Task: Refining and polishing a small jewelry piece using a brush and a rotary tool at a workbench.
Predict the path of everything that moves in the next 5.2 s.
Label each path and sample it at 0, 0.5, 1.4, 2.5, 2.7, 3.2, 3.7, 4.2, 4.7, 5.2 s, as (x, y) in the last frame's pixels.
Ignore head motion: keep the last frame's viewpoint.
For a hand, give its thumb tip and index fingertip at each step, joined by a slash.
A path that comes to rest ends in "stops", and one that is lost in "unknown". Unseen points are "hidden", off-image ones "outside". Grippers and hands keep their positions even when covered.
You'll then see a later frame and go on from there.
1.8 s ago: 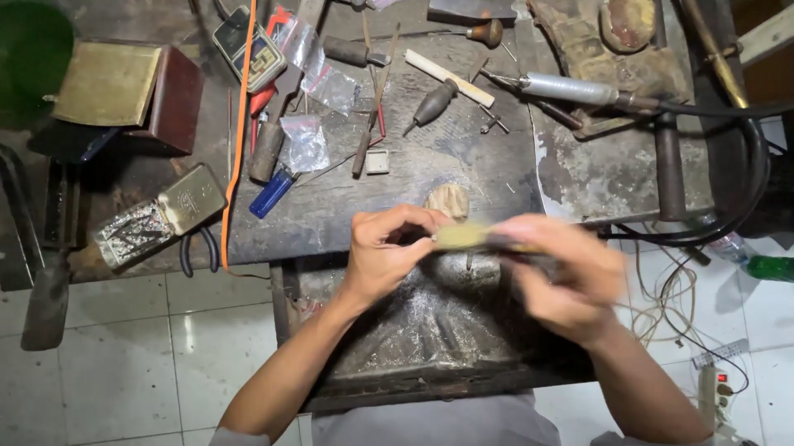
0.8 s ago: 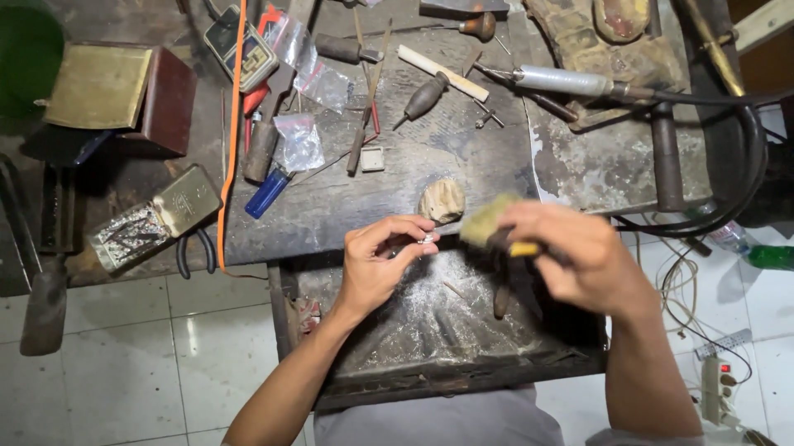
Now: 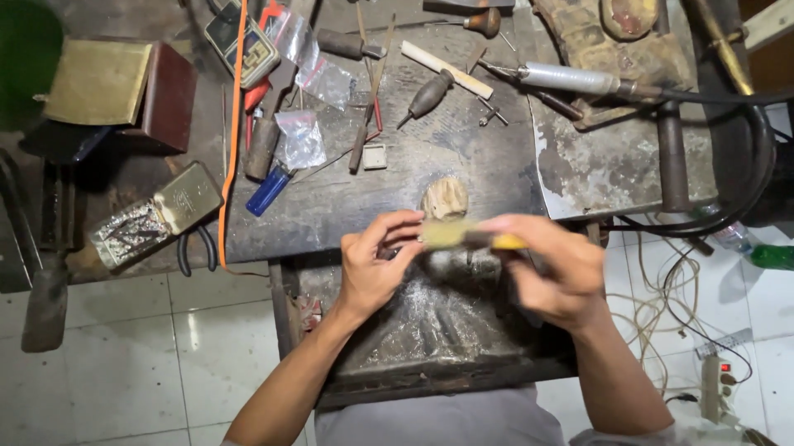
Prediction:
wide brush with stubby yellow handle: (471, 237) (452, 230) (518, 156) (490, 126) stops
small silver ring: (421, 237) (415, 235) (415, 236) (430, 243) (430, 241) (434, 239) (436, 239) (423, 233) (409, 229) (465, 199)
pointed tool with dark bulb handle: (428, 97) (428, 97) (428, 97) (428, 97) (428, 97) (428, 97) (428, 97) (420, 103) (413, 108) (468, 141)
left hand: (423, 239)/(417, 215) (420, 235)/(414, 210) (418, 242)/(408, 213) (436, 246)/(432, 231) (435, 247)/(429, 226) (430, 243)/(427, 226) (432, 242)/(433, 228) (419, 236)/(418, 223) (418, 238)/(413, 218) (475, 208)/(465, 193)
right hand: (489, 245)/(486, 229) (495, 235)/(490, 219) (537, 182)/(565, 151) (442, 242)/(438, 237) (441, 241)/(439, 237) (442, 241)/(442, 238) (438, 245)/(440, 230) (481, 155)/(502, 193) (433, 110)/(410, 96) (493, 160)/(479, 130)

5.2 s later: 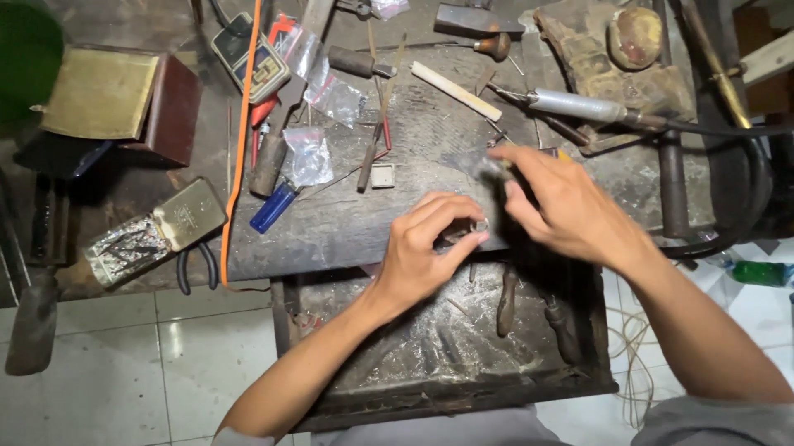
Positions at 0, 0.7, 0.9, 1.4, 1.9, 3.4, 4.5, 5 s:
pointed tool with dark bulb handle: (484, 167) (517, 237) (516, 236) (516, 235) (513, 242) (516, 236) stops
left hand: (489, 234)/(480, 220) (481, 228)/(486, 203) (478, 227)/(484, 202) (479, 228)/(486, 205) stops
right hand: (507, 186)/(493, 155) (497, 234)/(487, 225) (496, 233)/(486, 224) (493, 231)/(486, 228) (483, 231)/(478, 233) (489, 233)/(484, 229) stops

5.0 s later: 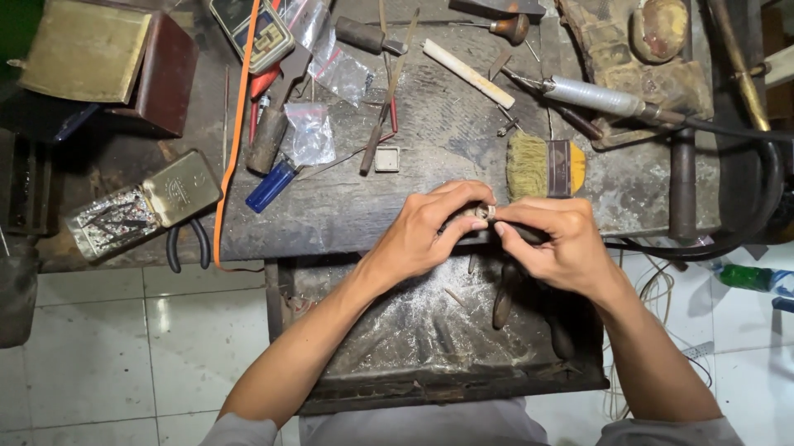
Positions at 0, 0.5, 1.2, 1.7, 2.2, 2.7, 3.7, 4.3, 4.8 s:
left hand: (483, 221)/(495, 201) (484, 221)/(496, 201) (483, 221)/(497, 203) (484, 221)/(496, 204) (482, 223)/(494, 203) (490, 219)/(479, 213) (491, 232)/(498, 201) stops
right hand: (500, 224)/(489, 225) (501, 225)/(499, 223) (499, 235)/(506, 226) (501, 237)/(512, 233) (502, 232)/(509, 233) (499, 239)/(493, 221) stops

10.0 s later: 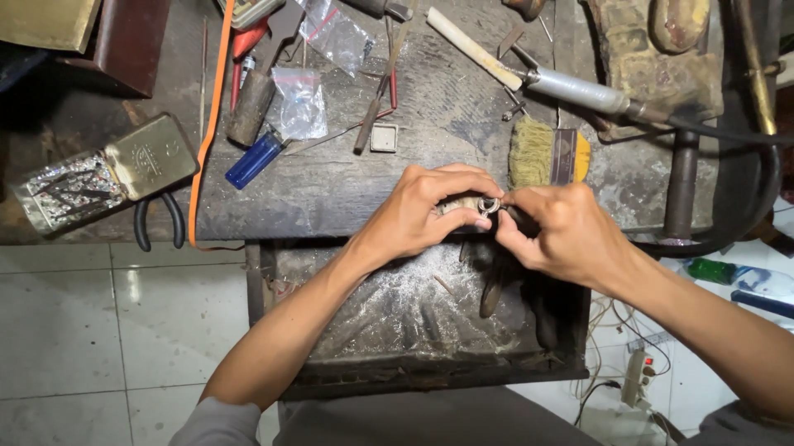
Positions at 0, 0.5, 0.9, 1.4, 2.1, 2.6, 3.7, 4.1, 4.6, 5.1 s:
right hand: (504, 215)/(505, 207) (503, 217)/(509, 207) (505, 216)/(507, 210) (503, 218)/(504, 209) (500, 215)/(500, 208) (501, 221)/(513, 220) (499, 218)/(519, 222) (503, 222)/(511, 209) (503, 223)/(511, 209) (500, 219)/(511, 219)

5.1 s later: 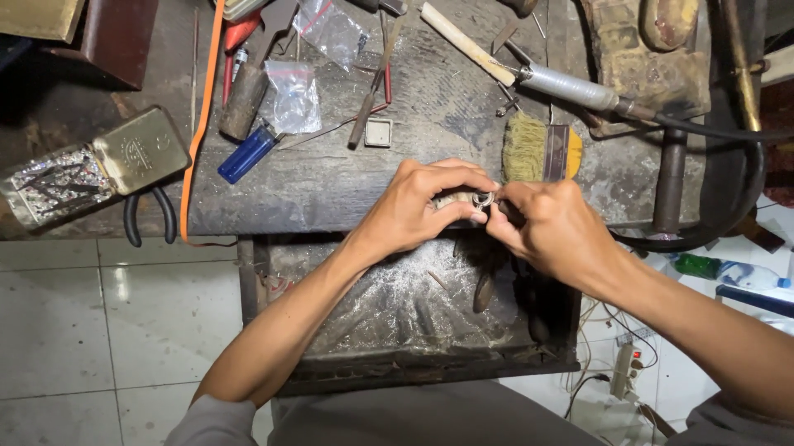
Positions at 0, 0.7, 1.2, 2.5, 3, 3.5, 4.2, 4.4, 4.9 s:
pointed tool with dark bulb handle: (511, 213) (500, 217) (539, 225) (525, 226) stops
right hand: (495, 214)/(506, 214) (498, 213)/(502, 199) (524, 227)/(525, 198) (500, 219)/(498, 210) (496, 218)/(499, 211) stops

